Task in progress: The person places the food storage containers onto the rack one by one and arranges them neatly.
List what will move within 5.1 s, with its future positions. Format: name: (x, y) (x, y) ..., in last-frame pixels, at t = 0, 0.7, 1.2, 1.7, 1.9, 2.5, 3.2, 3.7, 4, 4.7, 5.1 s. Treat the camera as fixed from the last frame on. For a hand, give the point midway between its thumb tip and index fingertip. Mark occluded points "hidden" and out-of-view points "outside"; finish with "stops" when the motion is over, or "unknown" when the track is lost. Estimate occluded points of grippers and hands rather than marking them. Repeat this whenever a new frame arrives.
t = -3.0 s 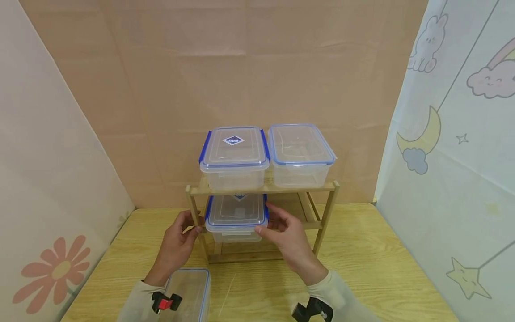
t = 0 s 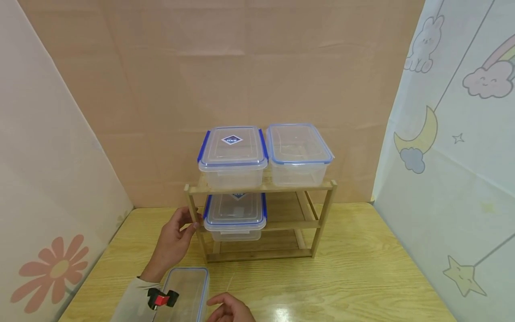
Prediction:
clear food container with light blue rim: (185, 299) (185, 299) (184, 300) (188, 300) (189, 300) (198, 300) (208, 298) (216, 295) (223, 293) (253, 283) (280, 270)
right hand: outside outside outside outside (212, 321) (220, 318) (233, 313) (244, 312) (254, 311) (292, 298) (322, 284)

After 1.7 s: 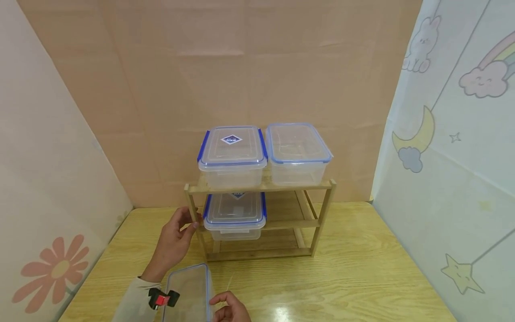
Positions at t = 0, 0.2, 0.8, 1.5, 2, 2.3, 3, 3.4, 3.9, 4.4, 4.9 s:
clear food container with light blue rim: (188, 299) (189, 299) (198, 298) (208, 296) (216, 294) (223, 291) (253, 281) (279, 268) (303, 247) (300, 235) (298, 228)
right hand: (210, 321) (213, 319) (221, 317) (233, 311) (244, 311) (254, 310) (291, 296) (321, 281) (341, 259) (332, 246) (327, 239)

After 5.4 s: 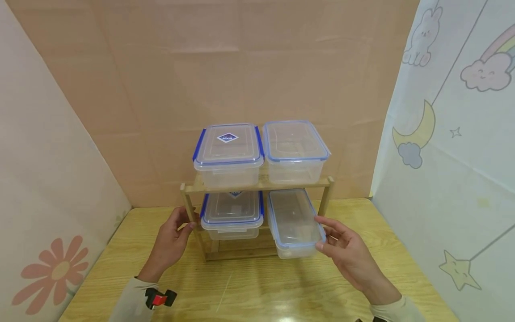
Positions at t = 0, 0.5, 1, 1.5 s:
clear food container with light blue rim: (295, 221) (293, 215) (291, 210) (289, 205)
right hand: (323, 234) (321, 226) (319, 221) (318, 216)

